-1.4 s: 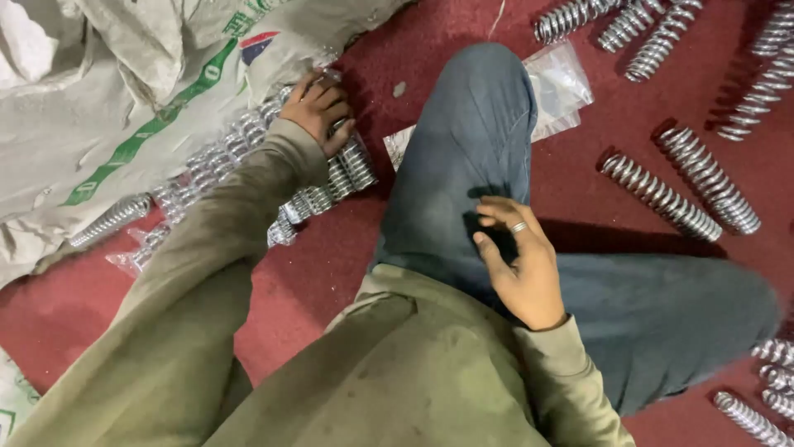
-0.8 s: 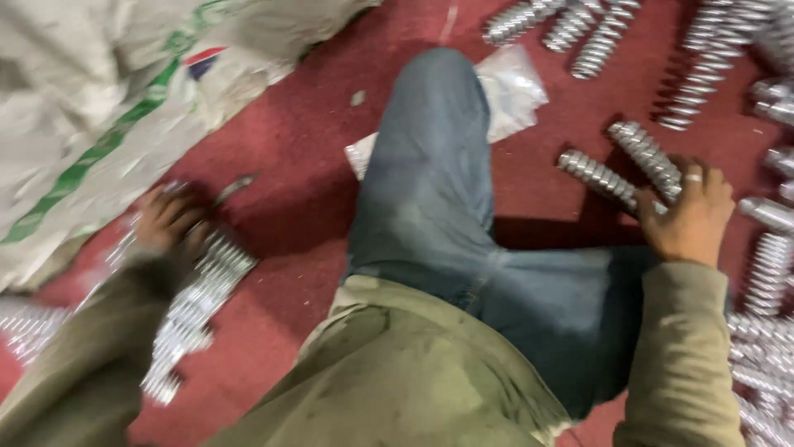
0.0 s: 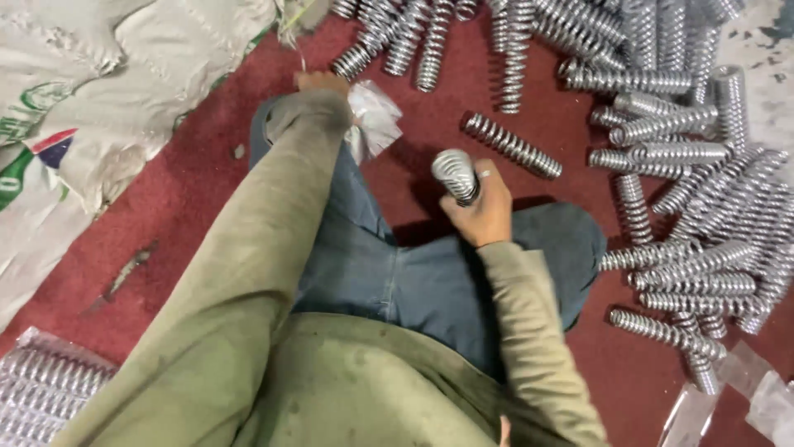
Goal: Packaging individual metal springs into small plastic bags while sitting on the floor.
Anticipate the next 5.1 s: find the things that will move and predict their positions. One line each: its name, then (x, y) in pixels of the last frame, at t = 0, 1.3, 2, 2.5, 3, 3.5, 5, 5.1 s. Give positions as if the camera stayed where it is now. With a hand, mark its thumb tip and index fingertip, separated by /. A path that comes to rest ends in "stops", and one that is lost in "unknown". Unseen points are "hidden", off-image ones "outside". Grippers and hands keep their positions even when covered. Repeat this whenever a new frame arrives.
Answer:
chrome coil spring: (457, 178) (443, 192) (439, 190) (435, 189) (430, 224) (164, 233) (115, 342) (115, 342)
small clear plastic bag: (370, 118) (426, 277) (438, 185) (437, 180) (427, 220) (157, 228) (115, 342) (115, 342)
small clear plastic bag: hidden hidden hidden hidden hidden hidden (427, 283) (441, 271)
left hand: (365, 125)/(337, 89) (418, 196)/(418, 187) (410, 194)/(411, 165) (429, 261)/(412, 204) (465, 276)/(474, 224) (205, 266)/(143, 243) (449, 239)/(447, 233) (447, 249)/(453, 251)
right hand: (451, 198)/(468, 177) (453, 222)/(455, 226) (426, 202)/(447, 182) (436, 230)/(433, 219) (457, 240)/(453, 205) (441, 195)/(445, 172) (457, 225)/(462, 227) (491, 225)/(481, 235)

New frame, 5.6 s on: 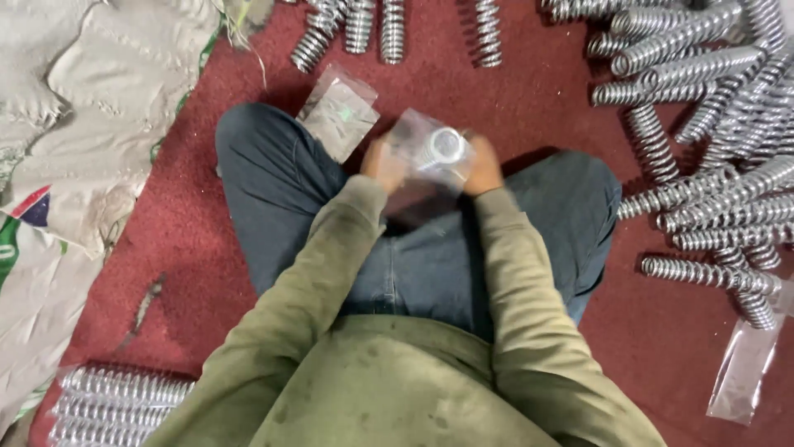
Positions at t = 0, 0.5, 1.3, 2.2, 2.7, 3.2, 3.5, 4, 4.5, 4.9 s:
chrome coil spring: (440, 150) (424, 124) (427, 185) (99, 361) stops
chrome coil spring: (488, 32) (488, 32) (488, 32) (473, 22) (422, 165) (422, 165) (422, 165) (431, 171) (398, 174) (400, 183)
small clear plastic bag: (426, 168) (424, 113) (426, 180) (99, 361) stops
small clear plastic bag: hidden hidden hidden (346, 105) (372, 125) (412, 279) (418, 227) (423, 169) (397, 171) (394, 181)
left hand: (410, 142)/(410, 151) (433, 169)/(403, 132) (439, 224)/(399, 146) (340, 101)/(308, 73) (347, 114)/(349, 96) (410, 243)/(422, 248) (414, 144)/(420, 147) (419, 190)/(415, 169) (418, 234)/(393, 182) (456, 232)/(455, 183)
right hand: (442, 150)/(447, 146) (419, 189)/(428, 148) (441, 188)/(433, 165) (476, 54)/(477, 27) (374, 171)/(420, 98) (451, 222)/(451, 227) (451, 140)/(454, 148) (440, 178)/(434, 153) (417, 198)/(409, 191) (430, 195)/(438, 141)

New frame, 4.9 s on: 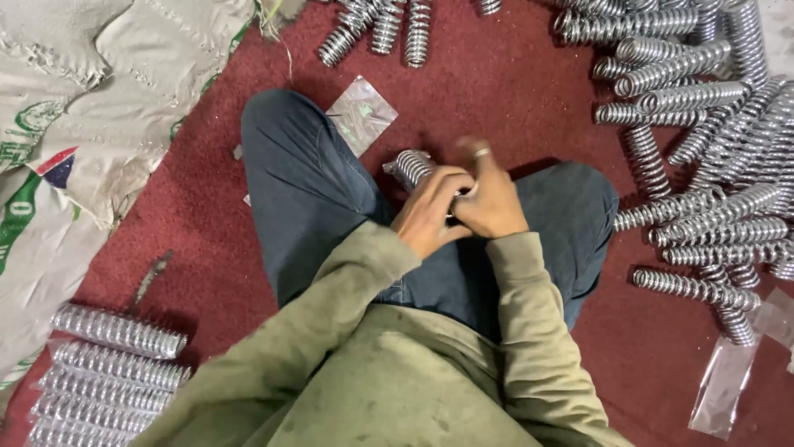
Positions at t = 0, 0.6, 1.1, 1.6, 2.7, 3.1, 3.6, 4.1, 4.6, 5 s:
chrome coil spring: (424, 178) (155, 256) (138, 267) (118, 281) stops
chrome coil spring: (418, 32) (418, 32) (457, 63) (452, 136) (456, 129) (449, 136) (449, 126) (450, 190) (313, 160) (109, 257)
small clear plastic bag: (419, 175) (151, 252) (136, 265) (118, 281) stops
small clear plastic bag: hidden hidden (368, 115) (354, 101) (428, 243) (448, 162) (452, 117) (451, 190) (312, 154) (104, 252)
left hand: (469, 231)/(476, 182) (171, 284)/(126, 256) (334, 83)/(336, 88) (346, 114)/(314, 61) (420, 163)/(429, 200) (430, 126)/(428, 131) (444, 165)/(427, 133) (474, 187)/(469, 182) (328, 184)/(300, 158) (143, 269)/(125, 245)
right hand: (450, 193)/(460, 143) (425, 100)/(423, 71) (453, 102)/(452, 92) (425, 153)/(446, 125) (457, 186)/(458, 199) (467, 122)/(468, 121) (439, 186)/(447, 154) (454, 202)/(445, 198) (343, 243)/(332, 197) (392, 60)/(394, 43)

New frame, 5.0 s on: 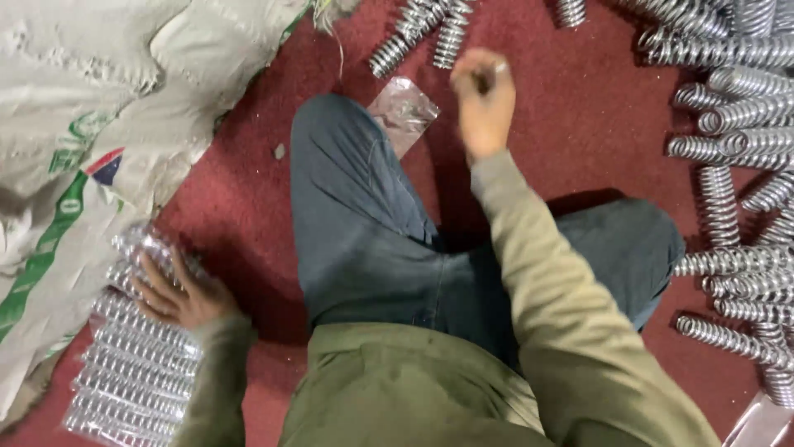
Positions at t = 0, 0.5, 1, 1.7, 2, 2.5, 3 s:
chrome coil spring: (452, 35) (535, 85) (518, 174) (506, 160) (506, 160) (497, 165) (504, 209)
small clear plastic bag: (403, 112) (403, 112) (446, 113) (468, 291) (468, 230) (491, 150) (490, 204)
left hand: (186, 270)/(171, 247) (387, 86)/(355, 82) (422, 100)/(412, 115) (477, 200)/(482, 222) (482, 141)/(476, 143) (482, 177)/(469, 157) (503, 206)/(502, 157)
right hand: (461, 75)/(468, 59) (482, 127)/(511, 97) (488, 177)/(544, 136) (518, 234)/(512, 238) (510, 142)/(511, 145) (487, 195)/(492, 162) (503, 239)/(499, 237)

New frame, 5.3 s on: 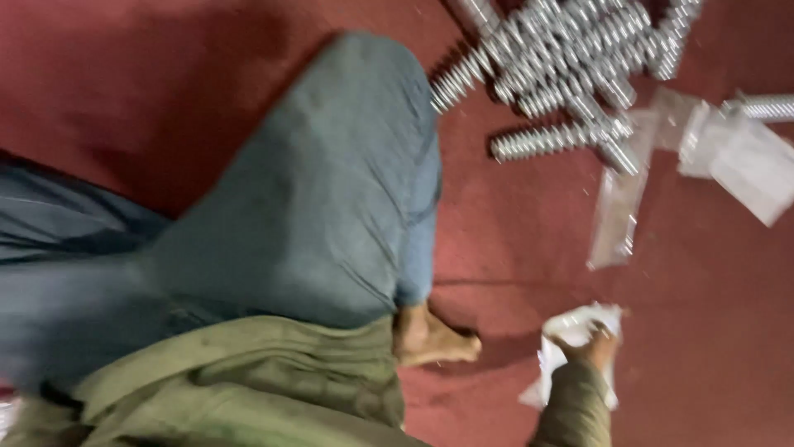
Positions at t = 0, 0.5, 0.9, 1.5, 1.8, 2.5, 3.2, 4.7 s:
chrome coil spring: (478, 68) (478, 68) (478, 68) (478, 68) (478, 68) (478, 68) hidden outside
stack of clear plastic bags: (581, 341) (584, 341) (659, 251) outside (11, 88) (45, 55) (84, 56) (84, 56)
right hand: (556, 333)/(589, 310) (557, 335)/(588, 327) (673, 244)/(714, 250) outside (38, 47)/(119, 26) (35, 54)/outside (488, 40)/(571, 64) outside

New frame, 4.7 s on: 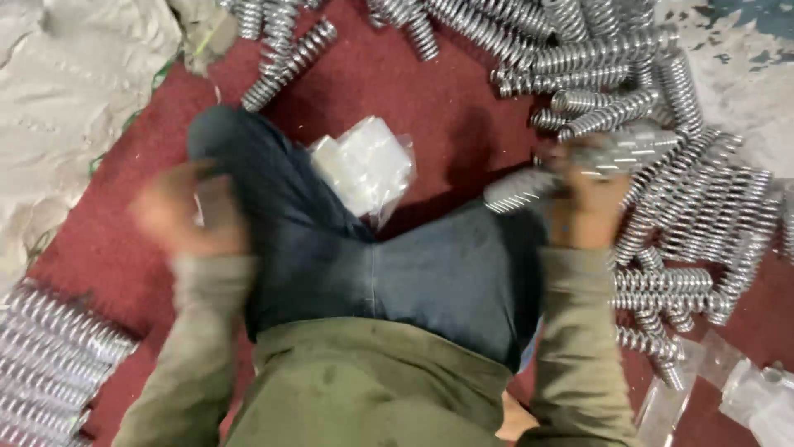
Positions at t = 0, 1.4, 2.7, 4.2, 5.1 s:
chrome coil spring: (558, 176) (454, 148) (428, 194) (67, 305) (67, 305)
chrome coil spring: (478, 27) (478, 27) (478, 27) (454, 133) (446, 145)
small clear plastic bag: hidden (437, 287) (428, 194) (67, 305) (67, 305)
left hand: (214, 180)/(215, 168) (419, 207)/(429, 229) (453, 193)/(456, 141) (330, 135)/(328, 130) (368, 124)/(363, 124)
right hand: (554, 160)/(592, 143) (458, 217)/(459, 230) (427, 197)/(427, 208) (451, 127)/(467, 124) (398, 232)/(400, 222)

